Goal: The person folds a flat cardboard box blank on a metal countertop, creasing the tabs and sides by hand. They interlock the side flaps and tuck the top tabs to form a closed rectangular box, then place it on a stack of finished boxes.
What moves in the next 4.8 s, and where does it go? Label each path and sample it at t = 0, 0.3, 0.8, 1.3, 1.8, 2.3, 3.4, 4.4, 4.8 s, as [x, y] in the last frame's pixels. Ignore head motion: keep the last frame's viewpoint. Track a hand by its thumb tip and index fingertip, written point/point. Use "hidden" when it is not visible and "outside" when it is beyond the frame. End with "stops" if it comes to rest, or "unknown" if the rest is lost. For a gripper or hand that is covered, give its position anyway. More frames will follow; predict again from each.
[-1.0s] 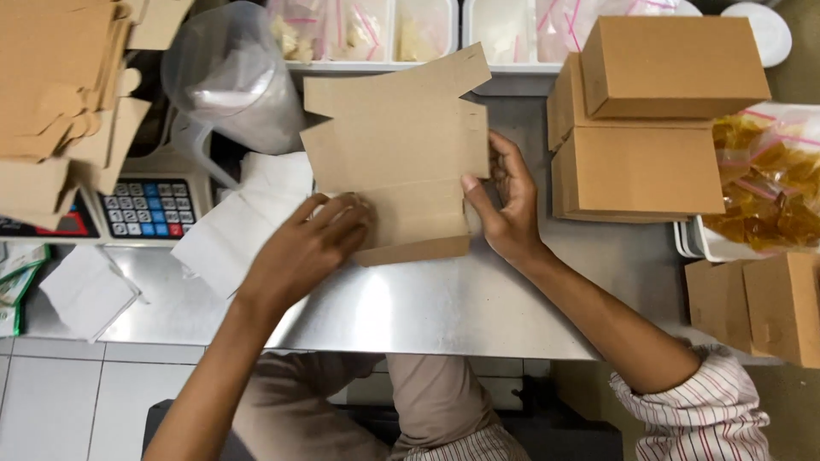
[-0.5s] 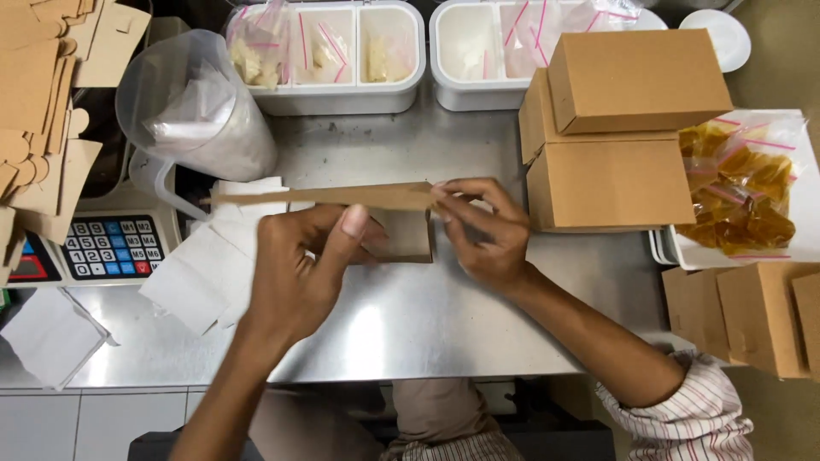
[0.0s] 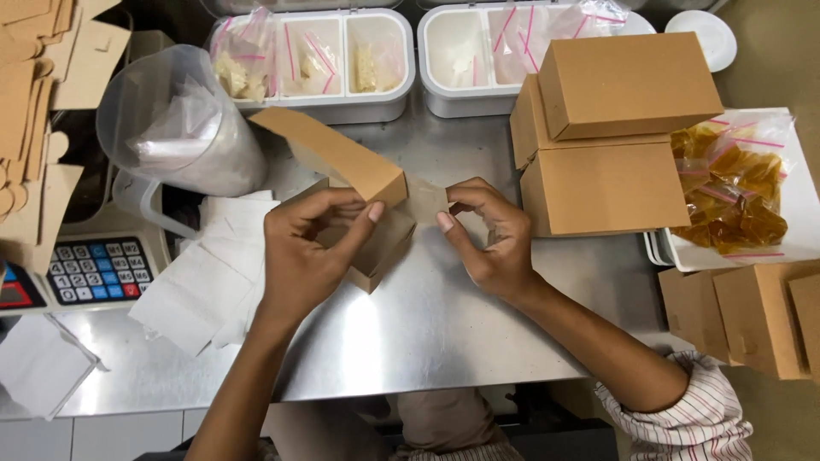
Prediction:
brown cardboard box blank: [352, 186] [353, 180] [337, 195] [331, 195] [348, 183] [347, 178] [342, 190] [382, 161] [420, 161]
left hand: [380, 209]/[375, 199] [406, 215]/[401, 206] [412, 239]/[403, 232] [412, 238]/[398, 238] [412, 245]/[406, 234] [416, 245]/[403, 234] [422, 233]/[415, 229] [324, 169]/[317, 148] [357, 200]/[368, 173]
right hand: [443, 214]/[435, 198] [438, 212]/[436, 201] [429, 225]/[428, 218] [426, 230]/[414, 220] [409, 241]/[416, 193] [406, 230]/[413, 191] [415, 228]/[417, 186] [437, 184]/[438, 173] [394, 217]/[393, 220]

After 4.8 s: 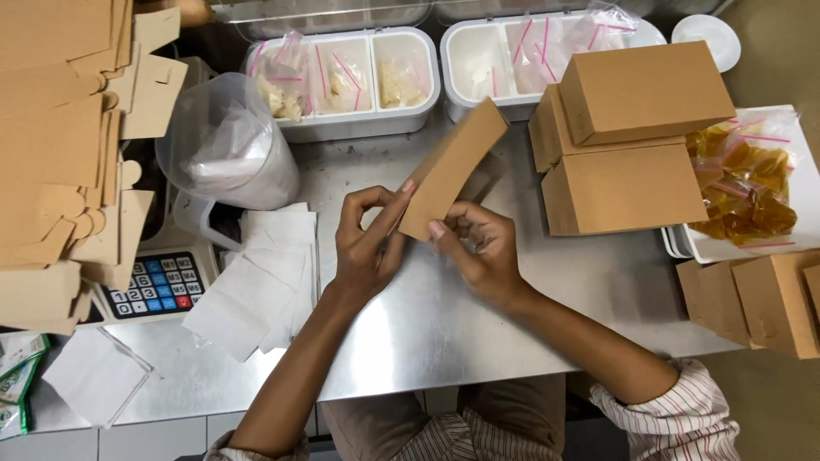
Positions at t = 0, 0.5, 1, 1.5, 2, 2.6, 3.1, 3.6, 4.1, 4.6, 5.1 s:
brown cardboard box blank: [455, 173] [462, 154] [477, 163] [476, 161] [479, 162] [480, 165] [478, 163] [483, 174] [479, 164] [480, 171] [454, 205]
left hand: [396, 210]/[409, 186] [417, 215]/[414, 209] [422, 215]/[417, 204] [419, 214]/[415, 202] [422, 214]/[420, 203] [419, 213]/[420, 204] [417, 213]/[418, 206] [412, 209]/[412, 202] [421, 215]/[423, 205] [429, 225]/[416, 206] [388, 202]/[385, 193]
right hand: [431, 226]/[429, 228] [445, 203]/[447, 198] [440, 213]/[441, 204] [438, 214]/[437, 208] [439, 216]/[439, 207] [435, 216]/[436, 210] [433, 216]/[436, 211] [432, 222]/[432, 213] [438, 218]/[441, 209] [440, 220]/[433, 214] [434, 233]/[418, 211]

